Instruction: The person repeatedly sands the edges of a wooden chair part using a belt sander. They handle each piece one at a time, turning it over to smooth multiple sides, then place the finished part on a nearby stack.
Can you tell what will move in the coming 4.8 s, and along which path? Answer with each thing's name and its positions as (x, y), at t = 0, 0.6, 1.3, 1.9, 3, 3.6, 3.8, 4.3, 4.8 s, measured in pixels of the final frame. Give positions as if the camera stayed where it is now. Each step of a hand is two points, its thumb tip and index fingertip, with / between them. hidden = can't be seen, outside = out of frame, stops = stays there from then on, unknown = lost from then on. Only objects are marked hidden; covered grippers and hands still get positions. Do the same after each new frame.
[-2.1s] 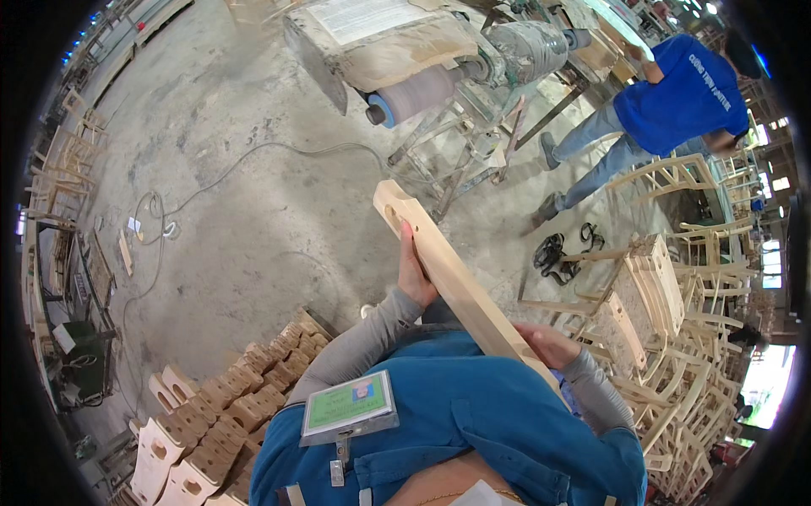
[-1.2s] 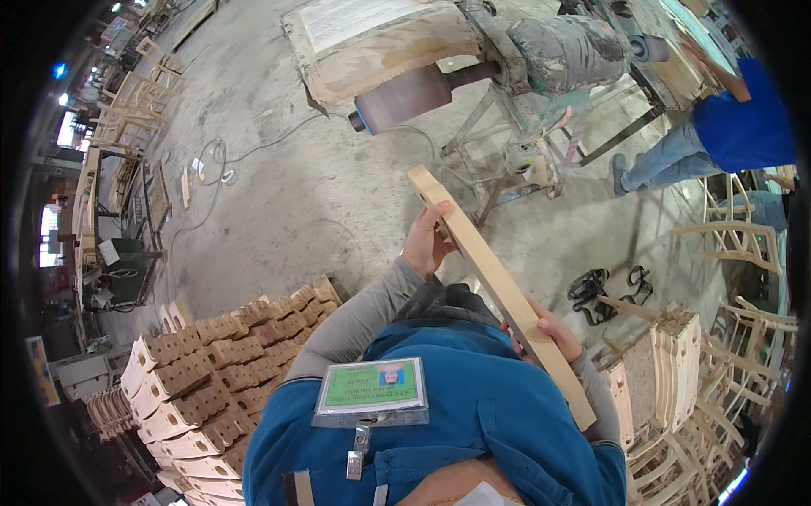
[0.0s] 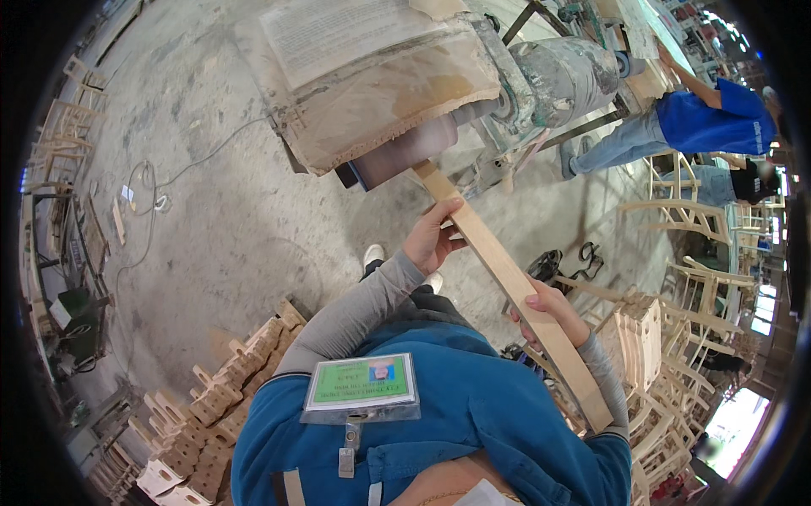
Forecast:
curved wooden chair part with slots: (508, 278) (510, 259) (508, 267) (519, 275) (526, 292) (521, 310) (527, 305) (515, 285) (513, 274)
left hand: (455, 199)/(463, 205) (448, 181)/(459, 185) (451, 187)/(460, 193) (465, 196)/(472, 206) (482, 219)/(488, 224) (463, 215)/(473, 218) (472, 225)/(477, 224) (460, 200)/(463, 205) (453, 190)/(460, 198)
right hand: (530, 299)/(512, 269) (530, 270)/(507, 256) (531, 287)/(511, 259) (544, 295)/(521, 269) (557, 327)/(532, 294) (550, 361)/(539, 317) (567, 332)/(525, 334) (552, 291)/(508, 304) (550, 276)/(503, 294)

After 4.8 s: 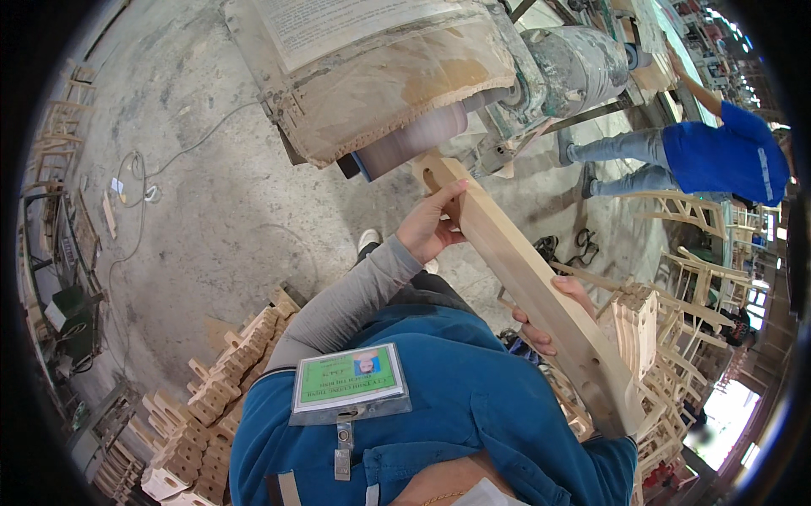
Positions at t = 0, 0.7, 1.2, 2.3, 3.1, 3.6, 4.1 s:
curved wooden chair part with slots: (522, 271) (514, 264) (526, 283) (530, 259) (537, 298) (538, 309) (515, 290)
left hand: (461, 181)/(466, 189) (454, 174)/(459, 181) (472, 198)/(478, 203) (459, 174)/(472, 177) (503, 244)/(515, 240) (516, 283)/(526, 265) (520, 302)/(519, 270)
right hand: (561, 274)/(511, 290) (552, 269)/(503, 281) (562, 301)/(520, 301) (536, 273)/(532, 230) (555, 352)/(562, 289) (562, 365)/(567, 306) (572, 361)/(569, 306)

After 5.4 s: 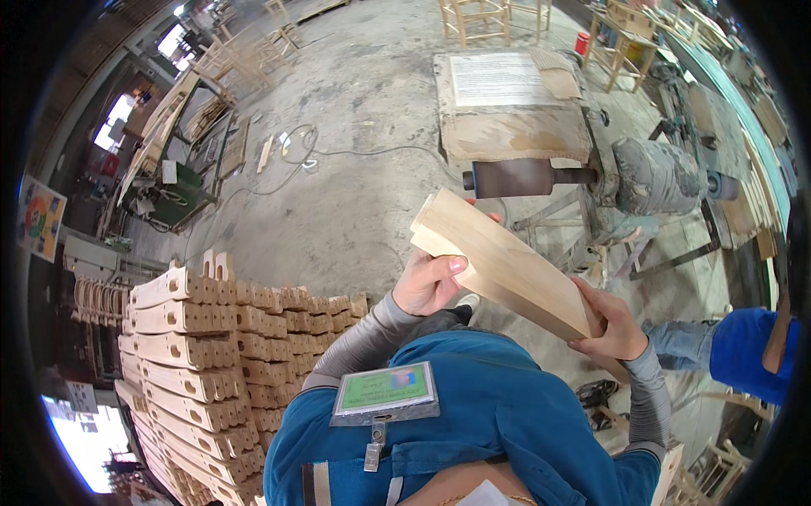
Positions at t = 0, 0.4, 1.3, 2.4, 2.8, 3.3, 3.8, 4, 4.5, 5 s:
curved wooden chair part with slots: (517, 276) (514, 282) (552, 341) (619, 351) (597, 344) (560, 340) (552, 306) (551, 299) (548, 292) (545, 292)
left hand: (465, 263)/(472, 201) (451, 258)/(476, 211) (524, 324)/(547, 282) (545, 309)/(559, 325) (574, 318)/(582, 298) (553, 277)/(551, 287) (537, 234)/(541, 249) (536, 227)/(541, 244) (534, 214)/(539, 232) (534, 220)/(539, 235)
right hand: (574, 346)/(577, 276) (571, 350)/(577, 282) (567, 408)/(597, 360) (610, 375)/(625, 343) (619, 318)/(593, 329) (573, 367)/(560, 351) (564, 309)/(546, 314) (565, 297)/(539, 321) (561, 280)/(535, 303) (558, 289)/(542, 292)

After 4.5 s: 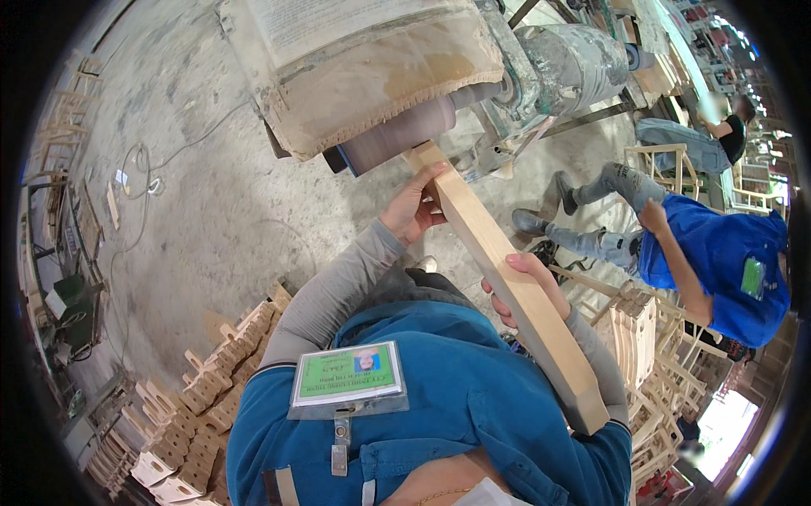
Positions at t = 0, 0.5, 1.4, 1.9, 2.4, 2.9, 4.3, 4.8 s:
curved wooden chair part with slots: (497, 262) (494, 265) (497, 273) (520, 306) (517, 312) (490, 275) (501, 253) (501, 271)
left hand: (439, 163)/(448, 174) (443, 171)/(451, 180) (452, 181)/(459, 190) (480, 216)/(487, 218) (478, 240)/(489, 230) (452, 211)/(455, 201) (444, 176)/(445, 166) (456, 201)/(458, 199)
right hand: (514, 254)/(488, 282) (517, 270)/(490, 263) (518, 286)/(494, 270) (543, 361)/(530, 309) (539, 374)/(544, 316) (508, 320)/(511, 266) (506, 267)/(503, 219) (527, 292)/(499, 276)

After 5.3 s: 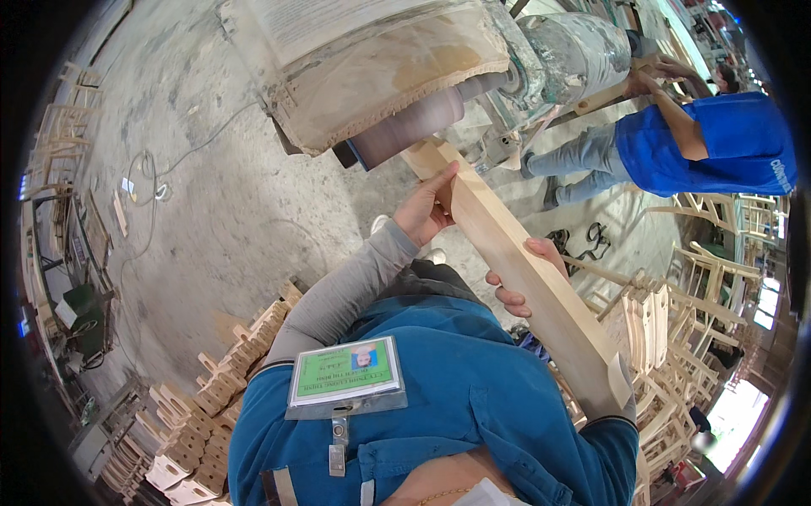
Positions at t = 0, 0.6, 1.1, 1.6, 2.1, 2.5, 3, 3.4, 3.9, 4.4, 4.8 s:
curved wooden chair part with slots: (512, 257) (508, 258) (520, 276) (531, 278) (552, 289) (560, 299) (548, 312) (510, 250) (434, 175) (434, 163) (446, 158)
left hand: (453, 164)/(462, 173) (449, 163)/(458, 169) (477, 199)/(475, 198) (509, 222)/(508, 212) (533, 255)/(527, 228) (534, 290)/(536, 242) (515, 245)/(514, 242) (418, 192)/(436, 204) (380, 172)/(399, 176) (379, 162)/(394, 158) (393, 154)/(404, 148)
right hand: (535, 237)/(489, 252) (531, 245)/(486, 256) (553, 284)/(508, 298) (558, 335)/(529, 311) (575, 346)/(547, 306) (569, 351)/(576, 300) (575, 360)/(564, 314) (590, 326)/(603, 287) (473, 187)/(481, 164) (458, 169)/(468, 150) (494, 184)/(507, 151)

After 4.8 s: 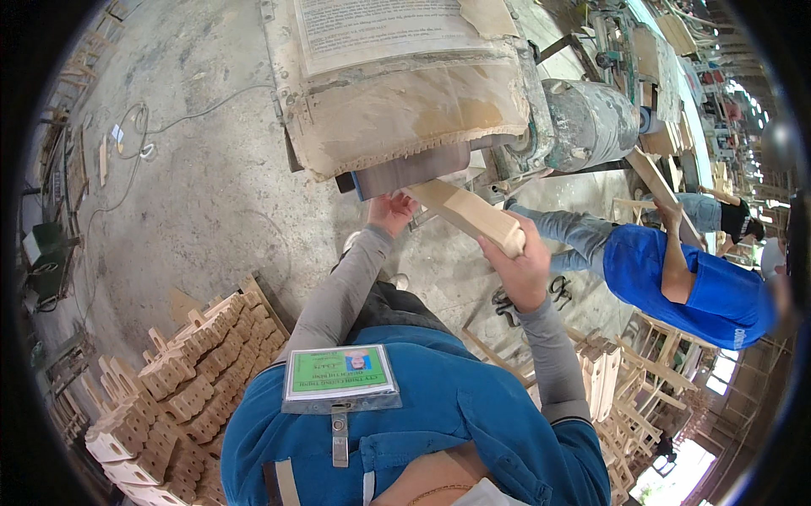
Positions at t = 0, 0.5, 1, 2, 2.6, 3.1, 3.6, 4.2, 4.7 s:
curved wooden chair part with slots: (437, 199) (493, 262) (535, 350) (522, 357) (531, 367) (506, 382) (510, 383) (530, 408) (539, 407)
left hand: (385, 179)/(397, 175) (412, 203)/(432, 196) (492, 300)/(509, 295) (516, 371)/(549, 335) (551, 314)/(562, 299) (537, 275)/(543, 272) (550, 303)/(550, 302) (551, 362)/(546, 345) (516, 366)/(505, 349)
right hand: (482, 241)/(502, 212) (544, 350)/(576, 327) (570, 437)/(599, 416) (474, 430)/(510, 394) (489, 443)/(515, 400) (504, 432)/(505, 394) (507, 422)/(502, 389) (520, 414)/(538, 399) (538, 407)/(545, 398)

